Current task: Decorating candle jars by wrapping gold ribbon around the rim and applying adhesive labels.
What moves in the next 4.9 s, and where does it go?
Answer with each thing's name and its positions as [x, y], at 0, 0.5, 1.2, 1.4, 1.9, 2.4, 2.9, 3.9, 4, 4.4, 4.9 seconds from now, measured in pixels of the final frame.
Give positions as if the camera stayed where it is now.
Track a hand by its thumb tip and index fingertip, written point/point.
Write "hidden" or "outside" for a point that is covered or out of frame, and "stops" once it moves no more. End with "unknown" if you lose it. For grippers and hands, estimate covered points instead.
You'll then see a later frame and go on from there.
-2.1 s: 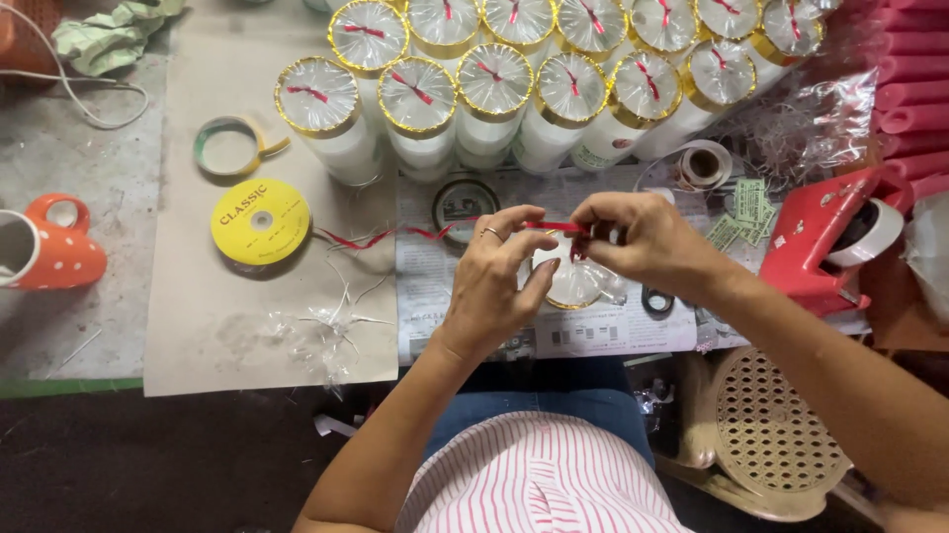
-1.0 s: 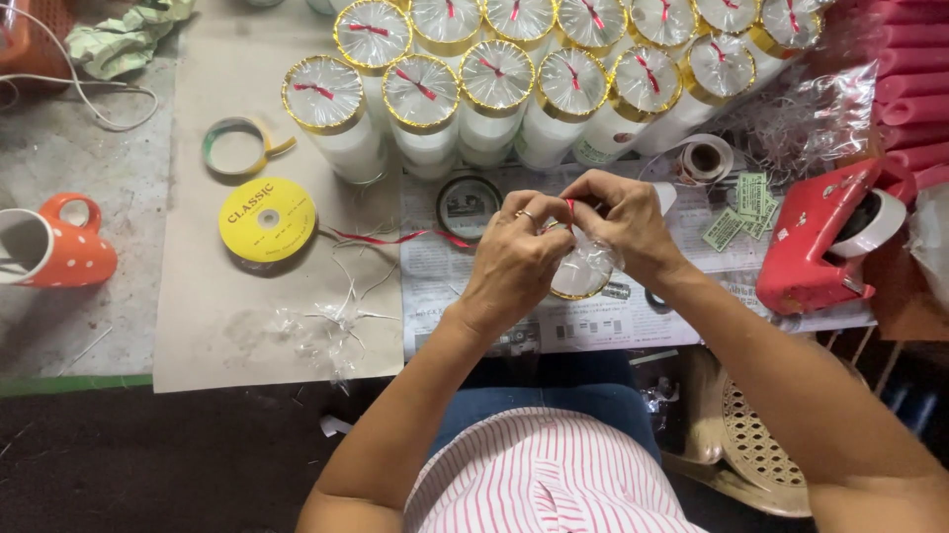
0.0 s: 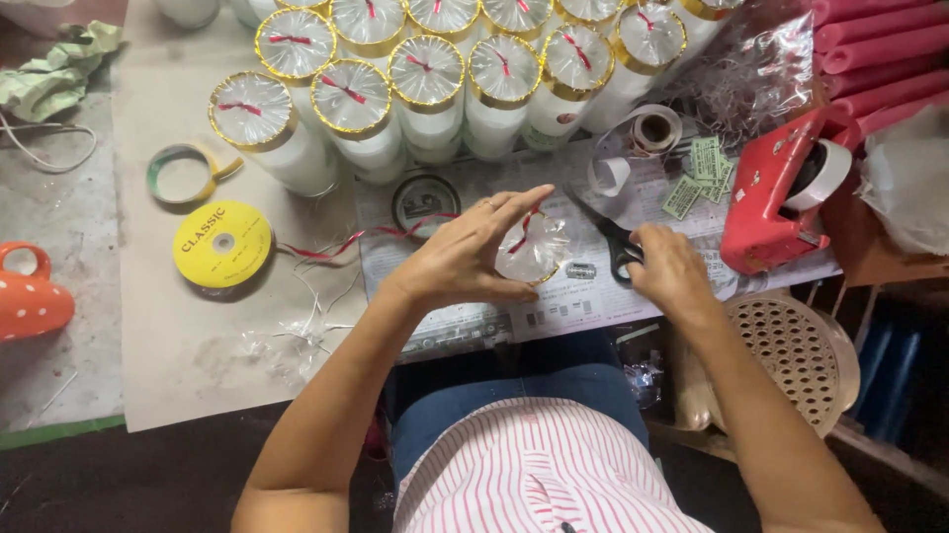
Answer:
gold-rimmed candle jar with plastic cover: [526, 250] [526, 250] [526, 250] [526, 250] [526, 250] [526, 250] [526, 250] [145, 147] outside outside [236, 20]
black-handled scissors: [614, 237] [628, 263] [528, 267] [557, 275] [656, 268] [588, 223] [651, 241] [594, 223] stops
thin red ribbon: [385, 231] [361, 258] [357, 267] [389, 279] stops
scrap of clear plastic wrap: [552, 234] [552, 234] [552, 234] [552, 234] [540, 205] [556, 224] [493, 333] hidden hidden hidden hidden
left hand: [537, 298]/[546, 180] [513, 225]/[513, 204] [494, 225]/[488, 235] [485, 224]/[475, 204] [550, 204]/[546, 195] [545, 188]/[548, 200] [503, 327]/[514, 323] [256, 215]/[131, 112] [141, 121]/outside [206, 20]/outside [262, 60]/outside
right hand: [629, 267]/[629, 244] [634, 318]/[629, 266] [556, 298]/[524, 283] [582, 327]/[552, 283] [659, 328]/[656, 255] [625, 260]/[594, 196] [666, 279]/[658, 240] [621, 267]/[621, 225] stops

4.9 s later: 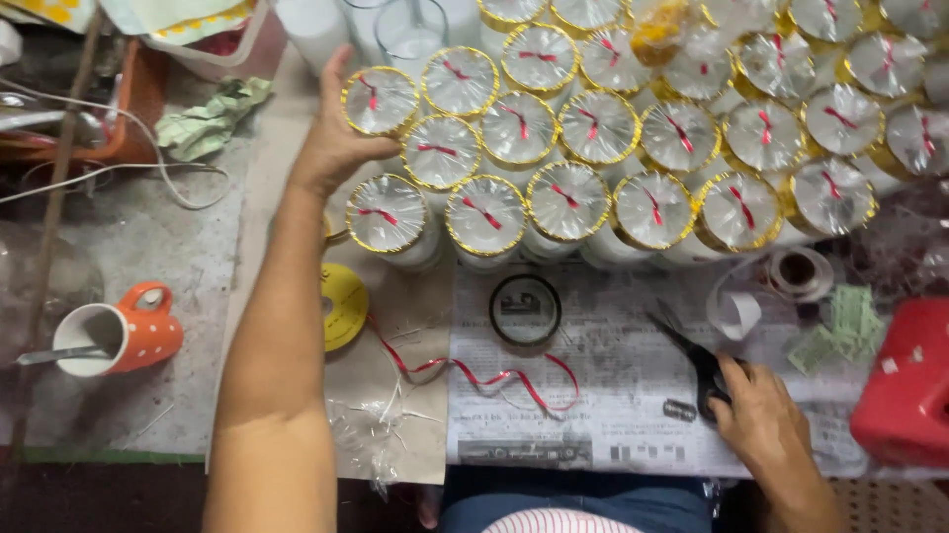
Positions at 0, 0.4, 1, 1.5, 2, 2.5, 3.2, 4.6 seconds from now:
left hand: [398, 147]/[352, 53] [343, 164]/[311, 123] outside/[501, 525] outside [543, 508]/[556, 487] [483, 442]/[490, 432] [567, 505]/[574, 499] [431, 344]/[424, 317]

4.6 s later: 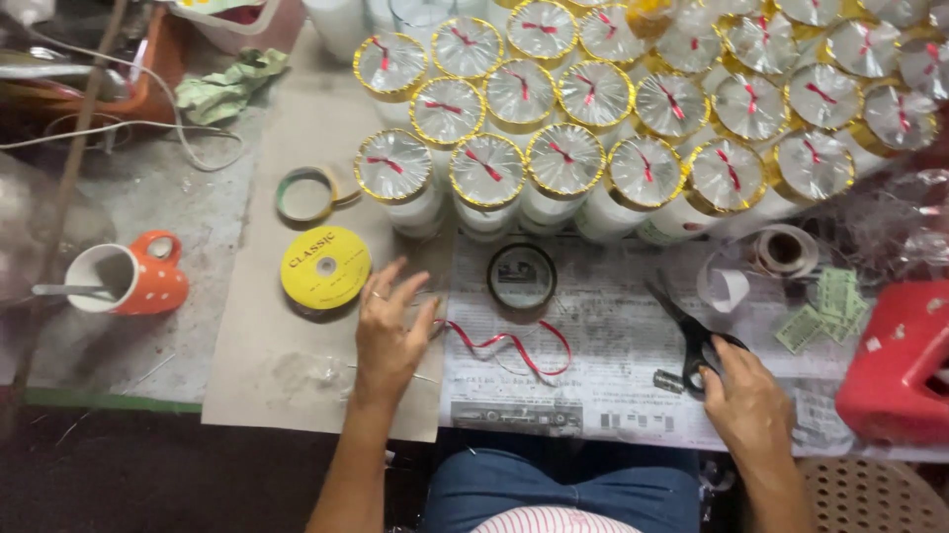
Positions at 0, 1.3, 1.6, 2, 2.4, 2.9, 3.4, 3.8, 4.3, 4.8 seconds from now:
thin red ribbon: [480, 345] [480, 345] [480, 345] [480, 345] [480, 345] [480, 345] [458, 349] [455, 343] stops
open glass jar with white candle: [340, 24] [304, 21] [197, 89] [527, 319] [641, 331] stops
small green printed label: [799, 329] [799, 329] [799, 329] [799, 329] [799, 329] [799, 329] [799, 329] [799, 329] [799, 326] [805, 369]
left hand: [430, 300]/[424, 273] [337, 37]/outside [229, 102]/[115, 40] [543, 364]/[500, 261] [644, 381]/[626, 283] [501, 354]/[502, 321] [468, 376]/[466, 351] [473, 382]/[473, 356] [473, 396]/[472, 367] [549, 444]/[551, 412]
right hand: [707, 374]/[716, 339] [713, 376]/[726, 347] [711, 370]/[720, 333] [704, 367]/[715, 335] [700, 367]/[711, 334] [702, 369]/[715, 338] [798, 351]/[803, 328] [790, 340]/[820, 321] [783, 337]/[822, 322] [778, 389]/[796, 337]

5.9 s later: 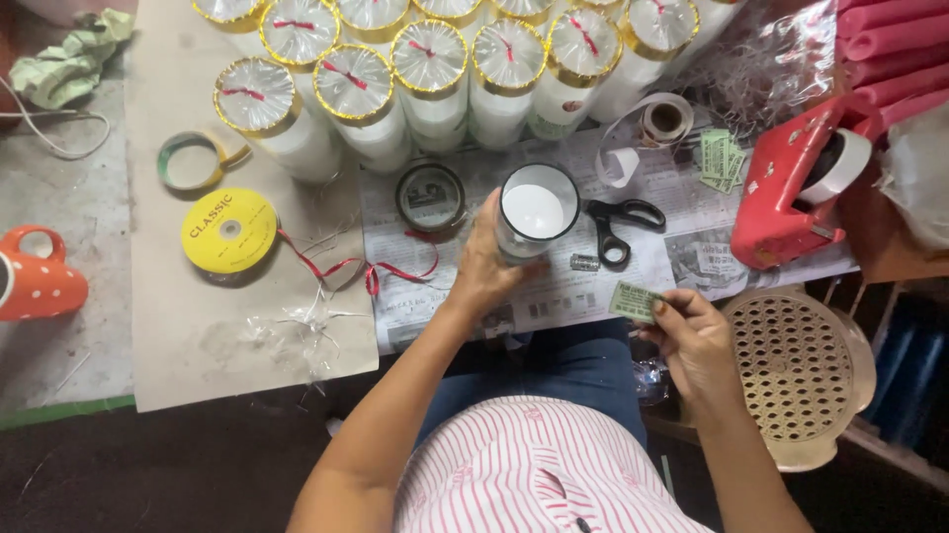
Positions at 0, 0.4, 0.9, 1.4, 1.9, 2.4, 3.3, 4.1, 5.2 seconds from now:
open glass jar with white candle: [534, 213] [535, 240] [543, 243] [537, 246] [535, 248] [536, 238] [530, 250] [537, 241] [531, 227]
small green printed label: [636, 302] [593, 292] [547, 279] [536, 281] [534, 283] [533, 278] [536, 291] [538, 278] [568, 260]
left hand: [546, 264]/[498, 190] [528, 249]/[536, 229] [525, 266]/[533, 225] [546, 288]/[526, 243] [545, 293]/[525, 242] [543, 286]/[523, 239] [551, 305]/[519, 236] [524, 281]/[523, 242] [562, 281]/[526, 218]
right hand: [657, 302]/[659, 297] [625, 295]/[622, 292] [574, 281]/[582, 279] [629, 268]/[632, 259] [823, 220]/[824, 218] [797, 254]/[800, 258] [557, 285]/[580, 286] [802, 246]/[799, 250] [689, 269]/[689, 271]

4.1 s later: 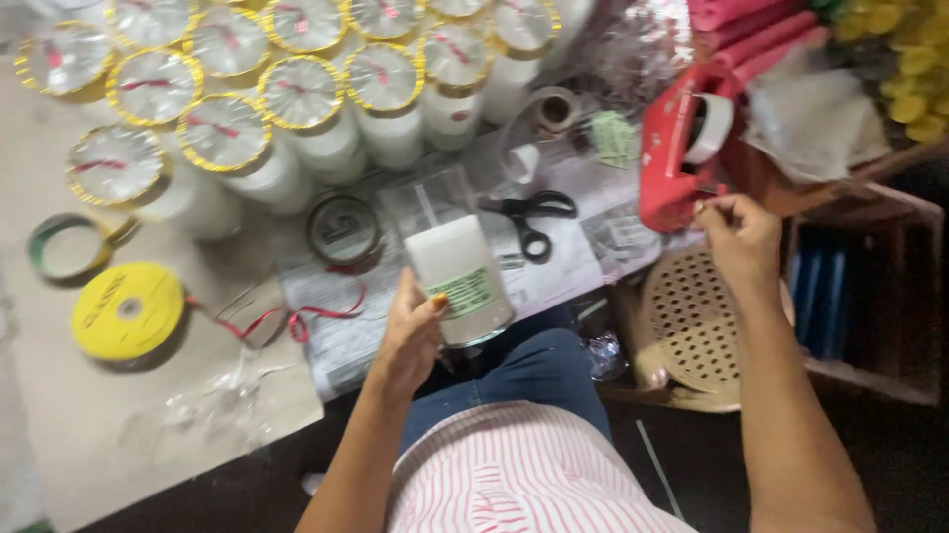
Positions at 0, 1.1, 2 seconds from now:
open glass jar with white candle: [448, 259] [439, 247] [411, 266]
small green printed label: [461, 293] [485, 270] [483, 268]
left hand: [444, 301]/[442, 261] [483, 292]/[438, 237] [465, 308]/[378, 253]
right hand: [698, 209]/[696, 212] [605, 251]/[606, 253] [484, 289]/[483, 315]

